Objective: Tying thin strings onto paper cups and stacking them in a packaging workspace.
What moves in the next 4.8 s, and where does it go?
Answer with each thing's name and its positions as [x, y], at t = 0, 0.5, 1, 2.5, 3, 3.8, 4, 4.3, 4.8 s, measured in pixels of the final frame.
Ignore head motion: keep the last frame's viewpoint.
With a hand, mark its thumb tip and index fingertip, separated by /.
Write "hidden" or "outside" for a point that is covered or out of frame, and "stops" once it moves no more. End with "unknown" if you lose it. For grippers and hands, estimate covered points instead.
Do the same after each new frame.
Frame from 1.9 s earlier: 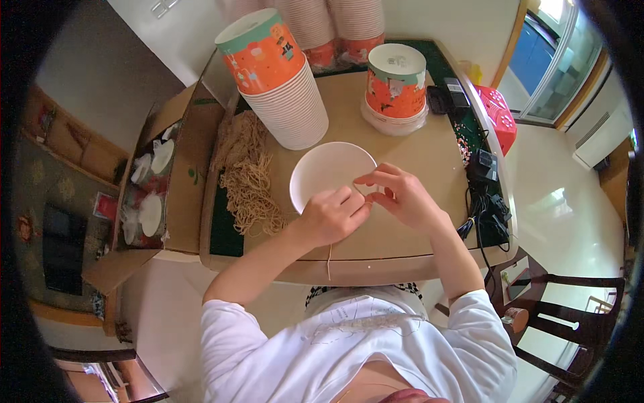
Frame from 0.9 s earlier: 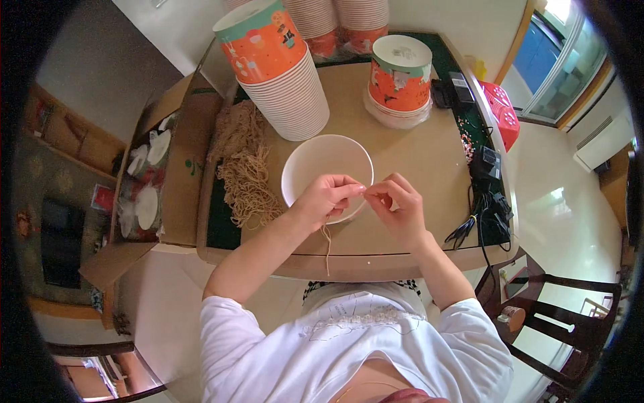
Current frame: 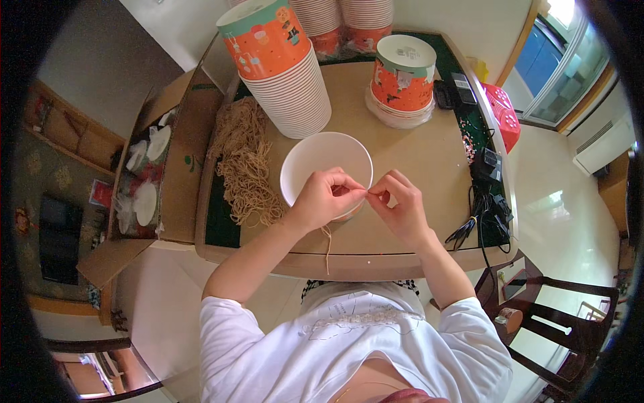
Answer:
orange paper cup with white inside: [325, 171] [324, 170] [325, 170] [320, 167] [320, 167] [312, 168] stops
left hand: [361, 194]/[359, 193] [361, 193]/[360, 192] [359, 192]/[357, 191] [353, 187]/[353, 186] [354, 187]/[354, 185] [348, 181]/[347, 186] [345, 182]/[345, 185] [348, 185]/[347, 186] [345, 179]/[346, 180]
right hand: [370, 196]/[374, 193] [371, 194]/[374, 189] [369, 195]/[370, 190] [364, 189]/[366, 184] [365, 188]/[367, 183] [355, 189]/[357, 183] stops

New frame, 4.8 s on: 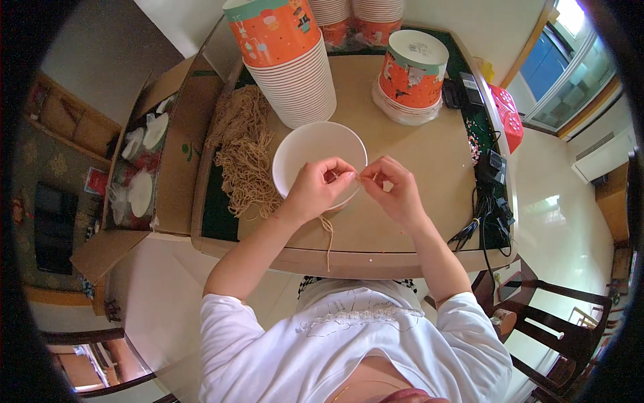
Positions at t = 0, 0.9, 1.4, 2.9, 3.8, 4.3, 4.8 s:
left hand: [351, 175]/[353, 176] [355, 181]/[353, 180] [355, 180]/[354, 177] [357, 181]/[353, 179] [342, 178]/[341, 181] [334, 174]/[344, 168] [350, 179]/[345, 178]
right hand: [364, 182]/[364, 178] [366, 180]/[367, 177] [364, 186]/[359, 173] [370, 180]/[369, 171] [373, 176]/[369, 171] [371, 168]/[368, 165] [367, 170]/[364, 167]

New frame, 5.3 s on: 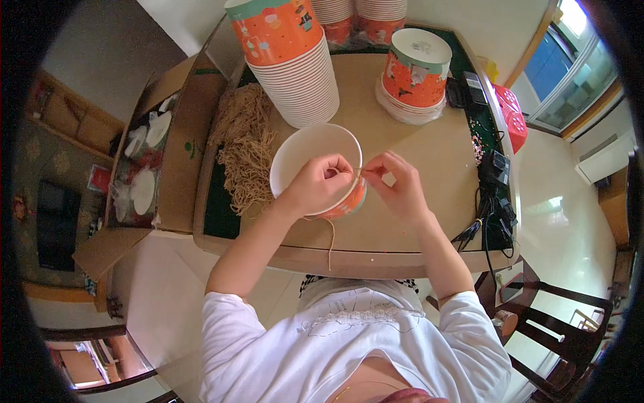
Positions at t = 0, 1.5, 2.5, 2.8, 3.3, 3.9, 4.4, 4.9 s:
orange paper cup with white inside: [317, 169] [317, 165] [316, 166] [327, 174] [338, 184] [343, 188] [343, 189] [347, 193]
thin twine string: [328, 221] [324, 222] [327, 225] [345, 207] [348, 218] [353, 220] [355, 222] [359, 223]
left hand: [351, 177]/[350, 177] [355, 178]/[356, 178] [356, 182]/[357, 182] [359, 199]/[358, 198] [361, 214]/[358, 211] [365, 215]/[361, 211] stops
right hand: [368, 175]/[367, 169] [364, 186]/[363, 176] [364, 190]/[363, 183] [368, 206]/[368, 198] [374, 221]/[375, 213] [376, 220]/[378, 214] stops

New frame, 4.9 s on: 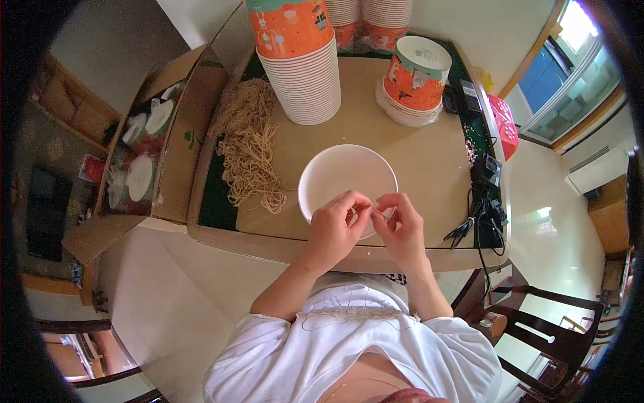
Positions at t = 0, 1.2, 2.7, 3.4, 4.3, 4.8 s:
thin twine string: [358, 215] [357, 214] [357, 213] [358, 211] [371, 203] [355, 210]

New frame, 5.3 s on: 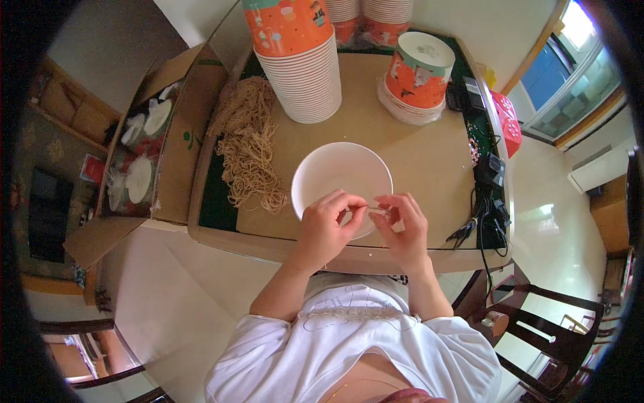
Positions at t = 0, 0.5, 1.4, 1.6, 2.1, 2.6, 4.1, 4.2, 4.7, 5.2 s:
orange paper cup with white inside: [342, 185] [341, 185] [341, 185] [341, 185] [341, 184] [340, 191] [305, 189] [307, 176] [346, 189] [362, 183]
thin twine string: [372, 209] [361, 209] [366, 208] [367, 207] [368, 207] [368, 200] [359, 231] [364, 187] [376, 229] [362, 198]
left hand: [362, 211]/[362, 205] [369, 213]/[368, 204] [358, 203]/[356, 201] [360, 202]/[359, 201] [362, 211]/[359, 209] [353, 193]/[351, 194] [368, 180]/[363, 169] [357, 198]/[344, 177] [341, 242]/[348, 237] [313, 194]/[316, 192]
right hand: [378, 210]/[381, 207] [378, 211]/[381, 208] [376, 214]/[378, 213] [376, 214]/[378, 211] [376, 211]/[378, 207] [379, 212]/[380, 209] [352, 232]/[348, 226] [362, 220]/[360, 214] [456, 190]/[449, 186] [502, 183]/[497, 174]

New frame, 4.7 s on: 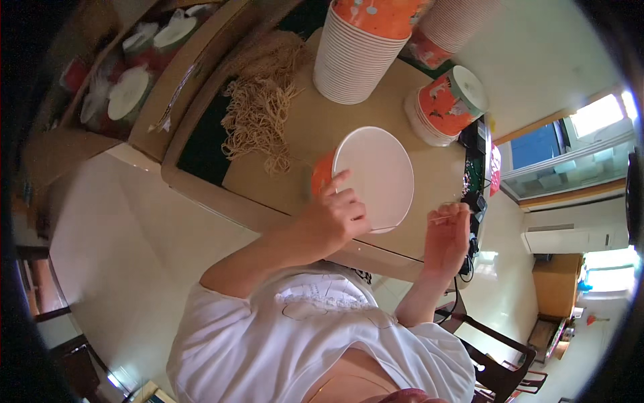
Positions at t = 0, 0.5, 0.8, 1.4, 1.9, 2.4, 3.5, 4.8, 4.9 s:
orange paper cup with white inside: [366, 179] [380, 179] [372, 180] [371, 184] [371, 184] [375, 186] [375, 179] [397, 186] [395, 183]
thin twine string: [390, 228] [380, 194] [345, 177] [343, 162] [362, 196] [365, 195] [359, 208] [359, 233] [359, 234]
left hand: [354, 231]/[360, 227] [333, 174]/[340, 173] [334, 156]/[336, 159] [418, 212]/[400, 206] [409, 226]/[405, 223] [374, 236]/[398, 212] [379, 217]/[381, 202] [386, 214]/[386, 198] [387, 215]/[388, 195]
right hand: [466, 215]/[463, 209] [493, 221]/[493, 213] [468, 214]/[454, 210] [402, 217]/[400, 212] [405, 230]/[408, 227] [379, 279]/[381, 278] [386, 227]/[396, 224] [392, 229]/[400, 222] [394, 228]/[402, 223]

